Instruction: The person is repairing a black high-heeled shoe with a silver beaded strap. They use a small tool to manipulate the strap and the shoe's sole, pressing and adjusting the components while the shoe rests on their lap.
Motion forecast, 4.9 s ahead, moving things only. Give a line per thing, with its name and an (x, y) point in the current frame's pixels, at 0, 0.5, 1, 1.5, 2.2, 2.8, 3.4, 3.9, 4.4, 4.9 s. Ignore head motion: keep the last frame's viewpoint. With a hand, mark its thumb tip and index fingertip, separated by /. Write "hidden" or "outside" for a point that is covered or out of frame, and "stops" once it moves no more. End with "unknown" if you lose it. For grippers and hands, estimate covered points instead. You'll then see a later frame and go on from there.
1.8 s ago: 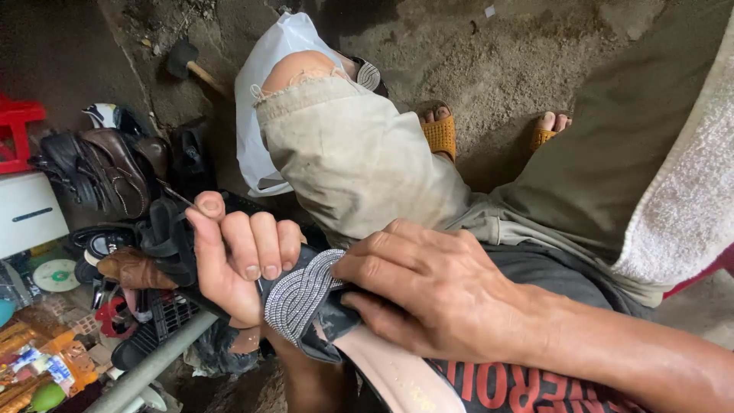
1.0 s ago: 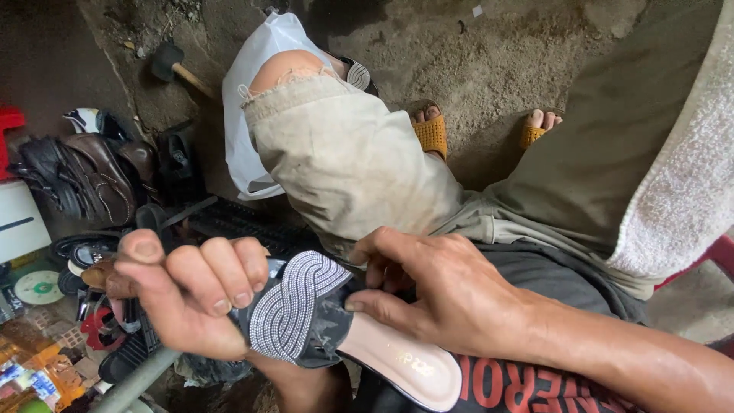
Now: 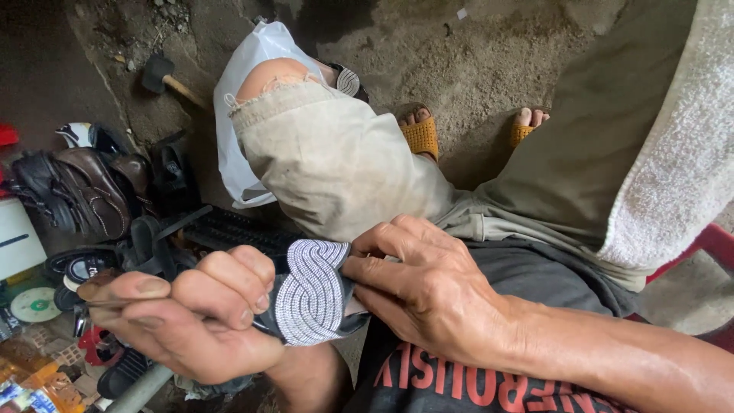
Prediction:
black heeled sandal with silver beaded strap: (338, 296) (344, 286) (349, 280) (355, 275) (390, 257) (423, 243) (590, 224) (603, 219) (723, 98) outside
small flat metal blade tool: (109, 303) (108, 275) (140, 216) (161, 227) (246, 117) (354, 61) outside hidden hidden hidden
left hand: (123, 306)/(155, 301) (138, 271)/(168, 264) (160, 231)/(182, 218) (175, 236)/(193, 233) (255, 138)/(275, 139) (346, 86)/(373, 83) outside (605, 282)/(594, 275) (703, 181)/(671, 177) (716, 152)/(676, 155)
right hand: (347, 292)/(341, 264) (366, 256)/(360, 249) (384, 257)/(367, 245) (374, 248)/(394, 236) (427, 251)/(402, 249) (444, 249)/(413, 234) (638, 247)/(649, 261) (631, 252)/(631, 255) (733, 140)/outside outside/(728, 144)

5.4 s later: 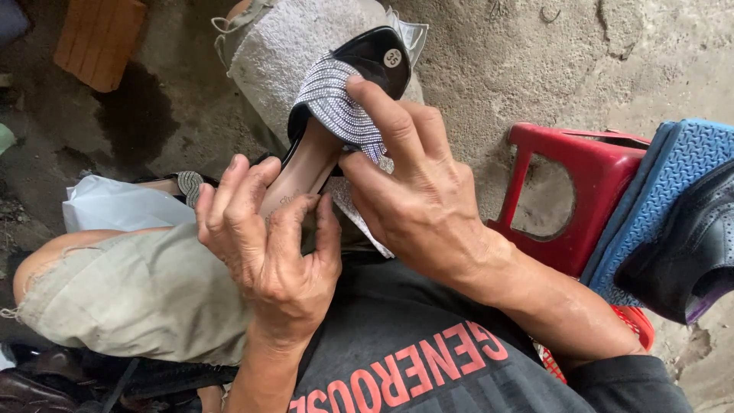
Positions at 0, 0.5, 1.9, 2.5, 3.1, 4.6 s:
left hand: (321, 197)/(311, 207) (323, 200)/(315, 203) (319, 201)/(317, 209) (324, 194)/(322, 201) (331, 191)/(324, 195) (321, 187)/(319, 195)

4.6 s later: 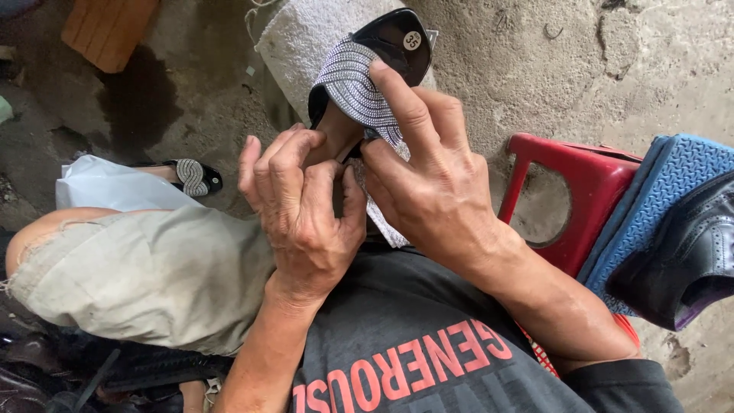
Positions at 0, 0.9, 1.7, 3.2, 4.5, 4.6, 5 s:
right hand: (375, 145)/(386, 164) (374, 142)/(383, 157) (379, 141)/(384, 153) (381, 143)/(382, 163) (387, 144)/(383, 160) (385, 146)/(388, 165) (393, 142)/(399, 176)

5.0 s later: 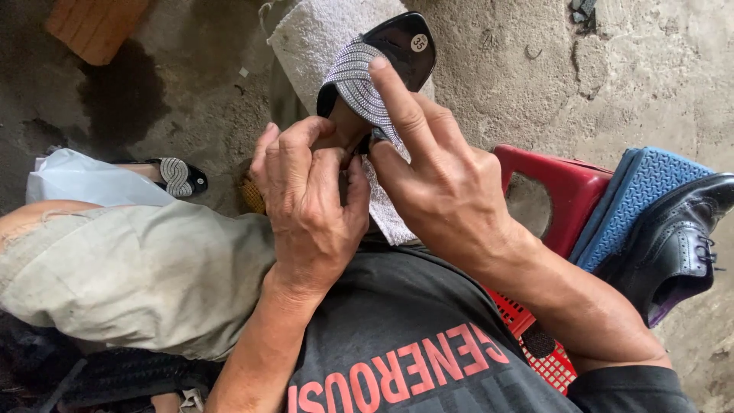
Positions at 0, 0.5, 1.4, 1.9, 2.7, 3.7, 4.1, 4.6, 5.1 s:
black heeled sandal with silver beaded strap: (353, 112) (352, 110) (351, 110) (351, 110) (352, 111) (348, 119) (341, 159) (264, 154) (279, 174)
left hand: (352, 154)/(347, 160) (353, 154)/(343, 159) (353, 150)/(346, 158) (357, 152)/(350, 152) (360, 149)/(351, 151) (212, 219)/(207, 218) (129, 225)/(123, 213) (81, 259)/(94, 219) (218, 261)/(223, 240)
right hand: (400, 136)/(404, 169) (397, 130)/(398, 164) (399, 131)/(397, 158) (389, 133)/(392, 162) (385, 134)/(390, 156) (391, 129)/(384, 142) (383, 160)/(385, 150) (313, 179)/(306, 155) (322, 180)/(315, 170)

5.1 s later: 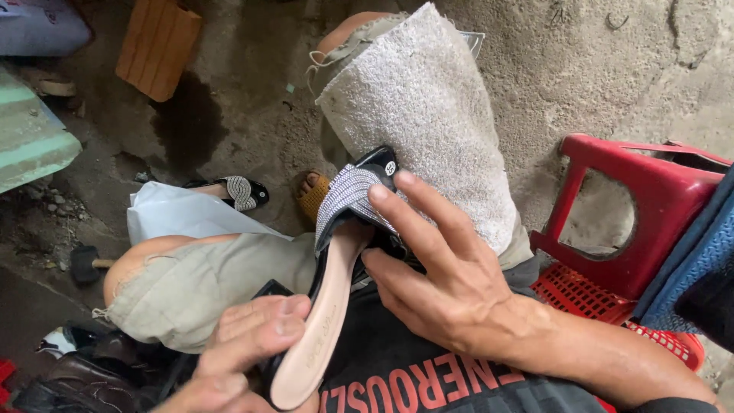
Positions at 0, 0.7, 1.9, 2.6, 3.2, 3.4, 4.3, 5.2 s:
black heeled sandal with silver beaded strap: (338, 262) (330, 267) (375, 291) (376, 282) (385, 294) (393, 292) (392, 284) (385, 277)
small flat metal blade tool: hidden hidden (320, 400) (323, 394) (344, 405) (359, 406) (344, 397) (338, 380)
left hand: (292, 363)/(293, 326) (206, 402)/(195, 371) outside outside outside/(311, 412) outside outside/(303, 409) (323, 406)/(301, 386)
right hand: (380, 268)/(373, 255) (359, 253)/(377, 231) (433, 249)/(444, 239) (424, 305)/(430, 294) (430, 295)/(411, 275) (436, 276)/(418, 259) (438, 269)/(417, 263) (401, 260)/(412, 251)

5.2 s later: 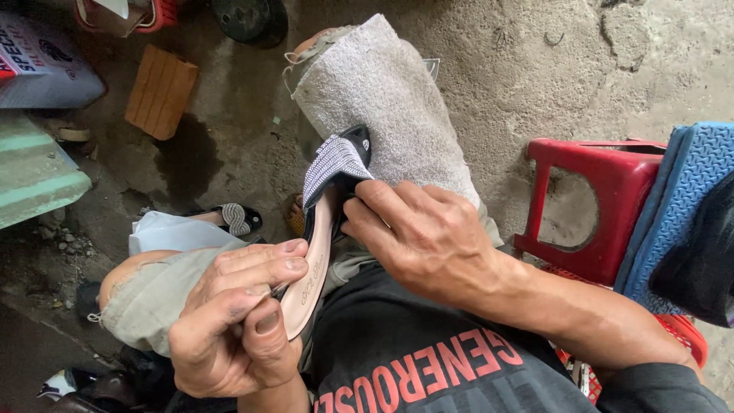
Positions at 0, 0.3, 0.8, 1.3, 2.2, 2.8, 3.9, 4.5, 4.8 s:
black heeled sandal with silver beaded strap: (323, 220) (316, 220) (372, 179) (372, 173) (372, 172) (378, 168) (373, 178) stops
small flat metal blade tool: (276, 291) (280, 223) (285, 124) (220, 191) (371, 207) (379, 205) (375, 207) stops
left hand: (261, 307)/(246, 298) (235, 304)/(214, 291) (278, 149)/(282, 150) (224, 198)/(208, 198) (368, 219)/(357, 219) (372, 218)/(372, 207) (362, 227)/(357, 214) (373, 219)/(364, 213) (369, 223)/(361, 214)
right hand: (345, 217)/(355, 211) (344, 215)/(343, 214) (395, 170)/(396, 168) (395, 189)/(411, 181) (397, 178)/(413, 175) (402, 182)/(415, 174) (400, 193)/(407, 184) (402, 193)/(413, 196) (404, 196)/(412, 198)

